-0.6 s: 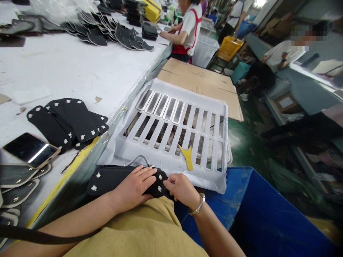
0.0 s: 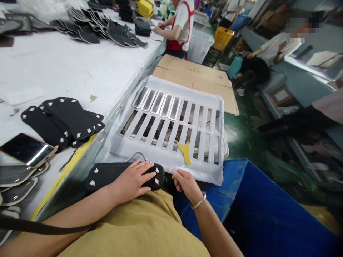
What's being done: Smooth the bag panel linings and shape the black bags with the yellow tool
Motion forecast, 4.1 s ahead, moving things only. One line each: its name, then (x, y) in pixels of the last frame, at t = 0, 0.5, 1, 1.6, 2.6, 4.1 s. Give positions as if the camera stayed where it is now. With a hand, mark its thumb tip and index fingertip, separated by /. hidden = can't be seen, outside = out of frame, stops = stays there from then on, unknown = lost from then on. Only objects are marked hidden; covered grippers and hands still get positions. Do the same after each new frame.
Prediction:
left hand: (148, 186)/(155, 175) (147, 187)/(155, 175) (147, 189)/(154, 174) (143, 186)/(151, 170) (142, 187)/(157, 173) (88, 174)/(83, 183)
right hand: (172, 171)/(173, 179) (160, 178)/(163, 172) (155, 192)/(154, 167) (157, 186)/(154, 167) (162, 176)/(159, 166) (128, 187)/(125, 163)

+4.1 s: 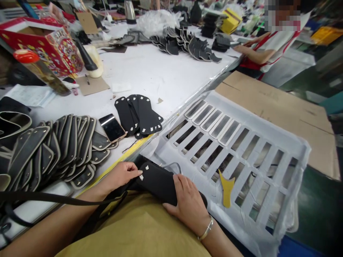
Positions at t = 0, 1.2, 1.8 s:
right hand: (168, 204)/(173, 178) (155, 191)/(158, 170) (145, 186)/(151, 164)

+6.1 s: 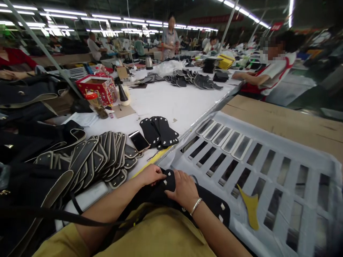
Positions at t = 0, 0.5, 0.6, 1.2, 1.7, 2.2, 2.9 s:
black oblong panel lining with white tape patches: (192, 195) (190, 192) (190, 191) (189, 189) (187, 191) (187, 191) (188, 187)
left hand: (168, 177)/(161, 178) (166, 175)/(160, 177) (166, 175)/(160, 177) (165, 173)/(160, 177) (165, 173)/(160, 176) (164, 172)/(163, 171) (165, 175)/(170, 169)
right hand: (167, 191)/(173, 173) (167, 189)/(172, 172) (167, 189)/(172, 172) (166, 189)/(172, 170) (193, 214)/(198, 189) (168, 201)/(171, 178) (161, 192)/(167, 174)

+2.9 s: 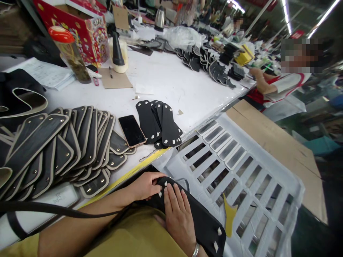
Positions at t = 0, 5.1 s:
black oblong panel lining with white tape patches: (190, 213) (178, 205)
left hand: (161, 188)/(167, 178) (164, 192)/(169, 185)
right hand: (154, 212)/(164, 189) (164, 194)/(169, 181)

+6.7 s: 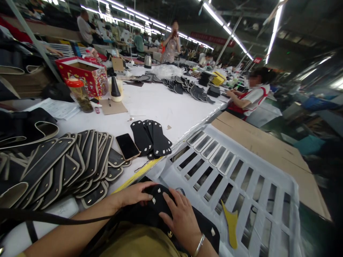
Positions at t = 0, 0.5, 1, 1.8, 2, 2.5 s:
black oblong panel lining with white tape patches: (182, 213) (181, 208) (179, 206) (183, 215) stops
left hand: (153, 198)/(159, 186) (156, 192)/(162, 183) (154, 190)/(161, 183) (164, 223)/(178, 197) (165, 220)/(178, 197) (161, 224)/(177, 196)
right hand: (163, 212)/(163, 192) (163, 211)/(164, 190) (167, 211)/(166, 193) (177, 232)/(184, 202) (179, 229)/(184, 203) (176, 232)/(184, 203)

